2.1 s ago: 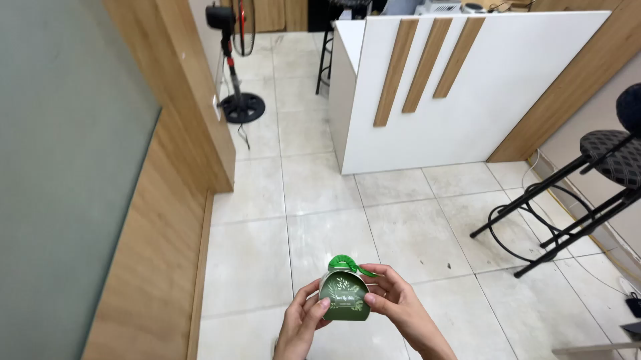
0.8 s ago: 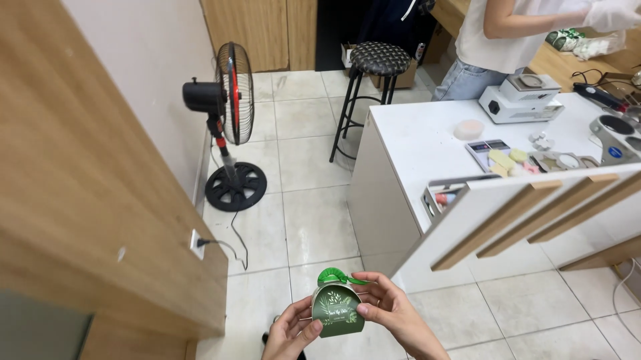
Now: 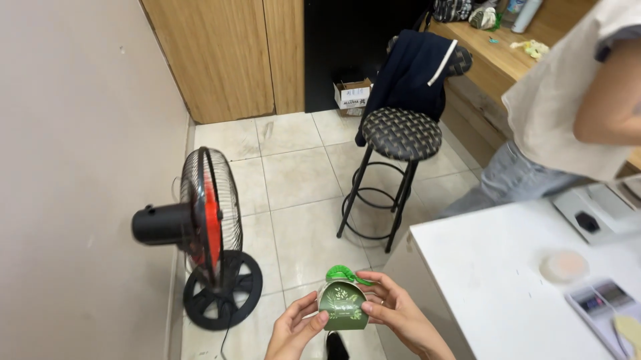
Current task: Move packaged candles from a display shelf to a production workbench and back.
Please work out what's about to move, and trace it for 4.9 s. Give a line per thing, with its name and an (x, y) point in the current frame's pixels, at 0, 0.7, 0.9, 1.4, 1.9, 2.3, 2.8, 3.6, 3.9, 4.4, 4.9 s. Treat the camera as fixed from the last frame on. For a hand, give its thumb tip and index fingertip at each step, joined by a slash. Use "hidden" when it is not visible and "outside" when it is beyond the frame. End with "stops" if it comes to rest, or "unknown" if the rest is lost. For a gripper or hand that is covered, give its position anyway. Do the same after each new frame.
green and white candle gift box with ribbon: (342, 302) (322, 143) (317, 116) (327, 70) (354, 39) (376, 23) (407, 45) (514, 47) (547, 52) (613, 50) outside
left hand: (323, 315)/(315, 295) (311, 171)/(307, 171) (309, 144)/(306, 146) (317, 97)/(316, 101) (341, 68)/(343, 71) (364, 45)/(369, 53) (397, 69)/(404, 81) (485, 71)/(501, 82) (520, 71)/(535, 81) (575, 73)/(599, 74) (603, 80)/(605, 79)
right hand: (362, 304)/(356, 277) (333, 136)/(331, 132) (328, 110)/(327, 107) (336, 65)/(338, 66) (359, 33)/(365, 31) (379, 24)/(387, 21) (407, 32)/(422, 33) (516, 36)/(530, 41) (562, 51)/(563, 53) (620, 54)/(627, 52) outside

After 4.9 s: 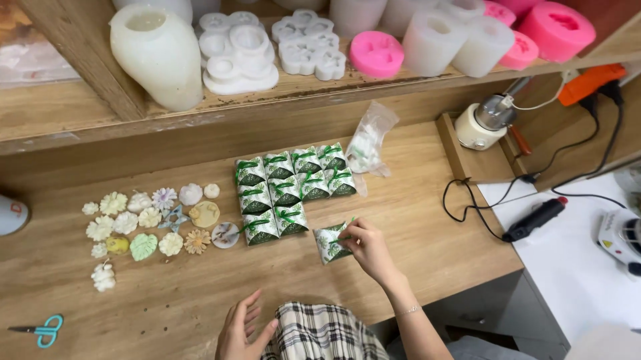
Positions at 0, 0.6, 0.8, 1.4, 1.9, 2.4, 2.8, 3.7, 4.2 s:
green and white candle gift box with ribbon: (335, 242) (312, 206) (307, 205) (303, 206) (289, 231) hidden hidden hidden hidden
left hand: (276, 321)/(258, 289) (273, 315)/(257, 292) (275, 318)/(258, 296) (274, 325)/(255, 304) outside outside outside unknown
right hand: (342, 243)/(341, 238) (318, 205)/(318, 201) (313, 203)/(314, 199) (309, 202)/(311, 197) (231, 290)/(218, 263) outside outside unknown

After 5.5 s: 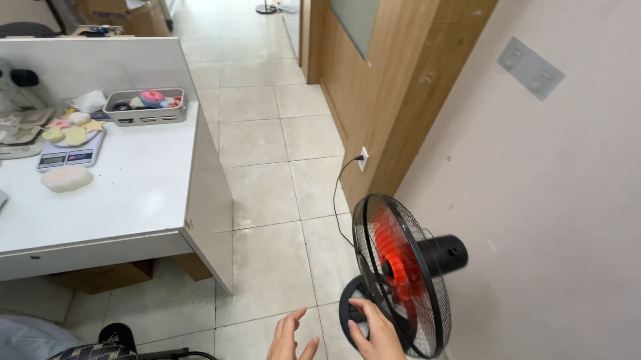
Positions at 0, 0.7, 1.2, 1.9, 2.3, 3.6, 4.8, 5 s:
left hand: (315, 339)/(302, 311) (301, 190)/(296, 178) (291, 145)/(283, 136) (277, 79)/(271, 75) (269, 32)/(266, 27) outside outside outside
right hand: (350, 321)/(352, 302) (327, 186)/(328, 177) (314, 133)/(315, 126) (293, 63)/(294, 61) (286, 26)/(288, 24) outside outside outside

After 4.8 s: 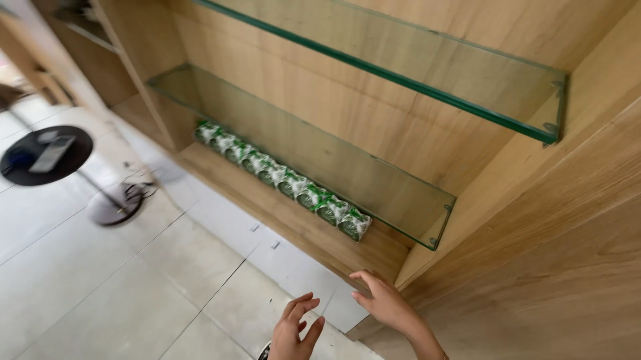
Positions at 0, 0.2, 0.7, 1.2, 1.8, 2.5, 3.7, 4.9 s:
green and white candle gift box with ribbon: (355, 225) (355, 225) (343, 224) (294, 247) outside hidden hidden hidden
left hand: (321, 320)/(318, 300) (304, 297)/(308, 280) (265, 275)/(276, 261) (245, 297)/(256, 263) outside outside unknown
right hand: (353, 293)/(351, 278) (347, 266)/(352, 256) (357, 236)/(360, 227) (318, 256)/(324, 255) outside outside unknown

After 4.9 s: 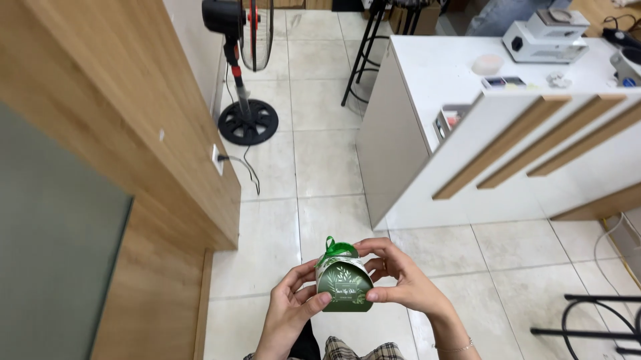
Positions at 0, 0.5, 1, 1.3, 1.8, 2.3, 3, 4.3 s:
green and white candle gift box with ribbon: (344, 280) (338, 84) outside outside outside outside outside outside
left hand: (327, 295)/(319, 262) (327, 100)/(321, 99) (317, 18)/(311, 26) outside outside outside outside outside
right hand: (366, 297)/(357, 250) (358, 103)/(352, 84) (339, 13)/(335, 7) outside outside outside outside outside

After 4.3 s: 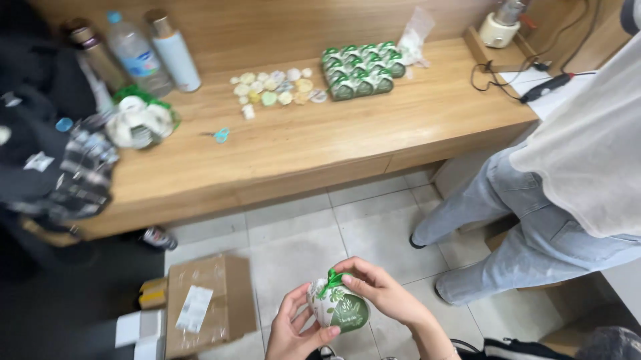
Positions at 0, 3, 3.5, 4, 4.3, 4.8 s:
green and white candle gift box with ribbon: (340, 304) (412, 6) hidden hidden hidden hidden
left hand: (333, 329)/(310, 287) (359, 148)/(345, 144) (307, 213)/(287, 217) outside outside outside
right hand: (343, 279)/(332, 274) (390, 41)/(389, 34) (287, 123)/(283, 121) (226, 305)/(222, 312) outside outside

